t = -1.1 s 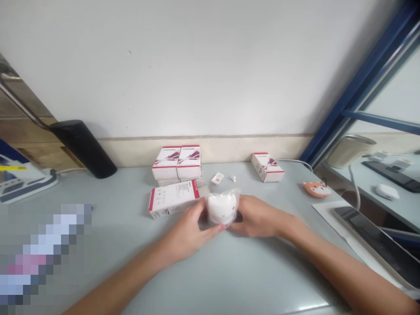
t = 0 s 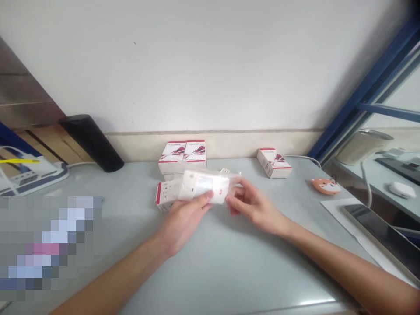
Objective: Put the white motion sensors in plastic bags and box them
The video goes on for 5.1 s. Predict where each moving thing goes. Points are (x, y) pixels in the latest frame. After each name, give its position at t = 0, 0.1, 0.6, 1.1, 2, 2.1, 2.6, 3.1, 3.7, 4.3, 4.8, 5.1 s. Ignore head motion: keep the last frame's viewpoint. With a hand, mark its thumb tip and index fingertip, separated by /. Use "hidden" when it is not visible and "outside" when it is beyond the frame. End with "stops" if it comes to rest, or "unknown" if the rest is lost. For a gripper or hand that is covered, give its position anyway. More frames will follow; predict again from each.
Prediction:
white motion sensor in clear plastic bag: (205, 186) (204, 186) (206, 187) (220, 184) (219, 192) (219, 197) (224, 190) (218, 182) (220, 202) (235, 181) (244, 175) (240, 177)
red and white sensor box: (172, 192) (172, 192) (172, 192) (172, 192) (172, 192) (172, 192) (172, 192) (172, 192) (172, 192) (190, 191) (207, 201) (214, 203)
left hand: (212, 190)/(216, 173) (211, 190)/(215, 173) (210, 188)/(214, 171) (221, 202)/(198, 166) (214, 201)/(211, 187) (215, 199)/(213, 186) (202, 187)/(223, 177) (208, 190)/(226, 197) (210, 191)/(215, 199) (199, 189)/(196, 179) (213, 207)/(212, 197) (215, 206)/(218, 200)
right hand: (226, 197)/(224, 193) (229, 194)/(227, 191) (240, 186)/(233, 170) (244, 177)/(243, 177) (243, 177)/(246, 189) (242, 179)/(246, 191) (243, 177)/(251, 190) (245, 178)/(249, 190) (224, 231)/(221, 182) (230, 202)/(233, 173) (233, 185)/(257, 155) (231, 190)/(250, 158)

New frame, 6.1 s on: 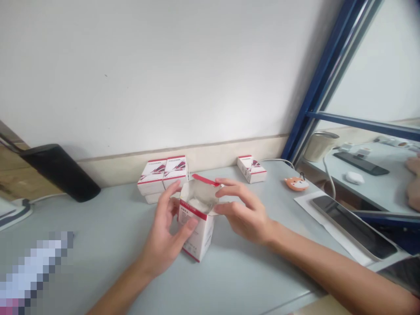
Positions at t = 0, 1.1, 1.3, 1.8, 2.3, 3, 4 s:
white motion sensor in clear plastic bag: (199, 206) (191, 211) (195, 219) (195, 222) (195, 228) (196, 228) (192, 227)
red and white sensor box: (198, 224) (192, 215) (196, 217) (195, 221) (196, 225) (196, 226) (192, 225)
small white bracket joint: hidden (232, 171) (217, 204) (207, 205) (207, 209) (206, 213) (209, 219)
white square mounting plate: (200, 187) (200, 187) (200, 187) (200, 187) (200, 187) (200, 187) (212, 185)
left hand: (192, 215)/(178, 182) (196, 217)/(182, 208) (202, 225)/(188, 218) (203, 228)/(187, 201) (205, 234)/(189, 210) (204, 233)/(189, 208) (197, 229)/(183, 201)
right hand: (224, 205)/(214, 213) (231, 178)/(226, 167) (227, 206)/(216, 192) (221, 214)/(207, 209) (213, 214)/(214, 215) (215, 215)/(212, 216) (212, 205)/(206, 192)

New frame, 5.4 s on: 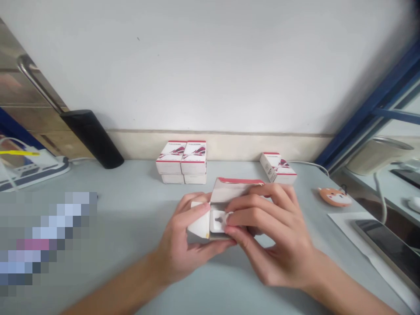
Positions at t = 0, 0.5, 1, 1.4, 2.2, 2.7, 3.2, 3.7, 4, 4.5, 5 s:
red and white sensor box: (230, 214) (211, 207) (206, 208) (210, 219) (212, 226) (220, 225) (208, 204) (210, 190) (205, 197) (161, 146) (164, 144)
white square mounting plate: (219, 220) (206, 207) (209, 201) (214, 205) hidden hidden hidden hidden hidden hidden hidden
left hand: (227, 242)/(211, 207) (215, 217)/(187, 182) (210, 207)/(209, 190) (215, 212)/(211, 182) (215, 213)/(206, 200) (212, 217)/(197, 196) (194, 184)/(191, 182) (201, 188)/(195, 167) (198, 188)/(191, 174) (151, 166)/(155, 155) (160, 167)/(160, 156)
right hand: (235, 221)/(237, 232) (228, 228)/(215, 206) (240, 204)/(239, 184) (227, 217)/(224, 199) (237, 211)/(232, 209) (243, 210)/(239, 211) (217, 239)/(222, 177) (220, 224)/(227, 183) (219, 231)/(229, 188) (166, 163)/(155, 153) (163, 158)/(153, 147)

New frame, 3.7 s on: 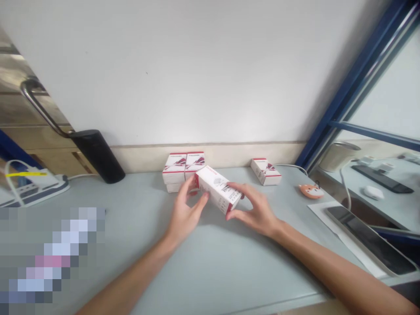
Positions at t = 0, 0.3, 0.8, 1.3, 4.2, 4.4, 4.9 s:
red and white sensor box: (219, 191) (216, 196) (175, 159) stops
red and white sensor box: (266, 171) (266, 171) (266, 171) (266, 171) (211, 194) (210, 193) (222, 192)
white motion sensor with antenna: hidden hidden hidden hidden (212, 194) (216, 189) (229, 179)
clear plastic bag: hidden hidden hidden hidden (211, 193) (215, 188) (228, 176)
left hand: (207, 192)/(199, 175) (204, 192)/(197, 181) (159, 177)/(161, 167) (167, 177)/(165, 168) (212, 205)/(200, 205) (206, 200)/(207, 201) (218, 201)/(221, 183)
right hand: (225, 219)/(228, 186) (225, 225)/(231, 189) (174, 173)/(163, 165) (170, 169)/(161, 160) (233, 192)/(231, 189) (222, 189)/(218, 184) (238, 172)/(238, 174)

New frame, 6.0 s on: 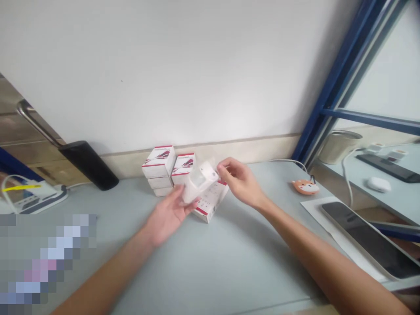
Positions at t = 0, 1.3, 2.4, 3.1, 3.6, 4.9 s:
white motion sensor with antenna: (200, 182) (196, 200) (195, 197) (200, 200) (209, 211) (187, 199)
clear plastic bag: (202, 178) (213, 173) stops
left hand: (185, 184)/(194, 179) (189, 201)/(189, 191) (194, 202)/(184, 197) (197, 201)/(190, 193) (205, 208)/(201, 208) (178, 197)/(176, 195)
right hand: (217, 167)/(218, 175) (237, 163)/(237, 157) (209, 177)/(213, 187) (229, 167)/(234, 171) (261, 148)/(265, 154) (212, 184)/(207, 180)

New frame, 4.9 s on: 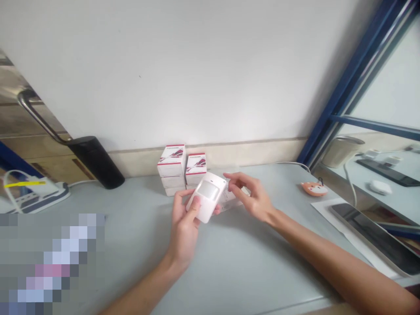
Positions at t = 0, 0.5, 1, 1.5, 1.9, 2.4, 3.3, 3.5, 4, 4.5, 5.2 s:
white motion sensor with antenna: (207, 197) (205, 192) (200, 191) (205, 190) (207, 193) (207, 196) (202, 194) (201, 193) (206, 194) (209, 195) (212, 201)
clear plastic bag: (235, 171) (235, 171) (234, 168) (235, 168) (236, 164) (236, 166) (239, 166) (237, 165) (230, 160) (232, 172) (235, 166)
left hand: (203, 194)/(197, 192) (206, 192)/(196, 187) (196, 189)/(190, 187) (196, 185)/(200, 186) (200, 188)/(207, 183) (198, 190)/(207, 181) (192, 188)/(201, 178) (192, 188)/(200, 178) (204, 194)/(199, 180) (213, 205)/(206, 187) (213, 208)/(211, 191)
right hand: (232, 182)/(224, 179) (239, 168)/(237, 167) (248, 163)/(245, 162) (253, 159)/(251, 156) (257, 155)/(255, 152) (256, 156)/(252, 153) (261, 153)/(258, 151) (259, 155)/(255, 153) (251, 156)/(252, 147) (229, 178)/(219, 175) (229, 178)/(221, 178)

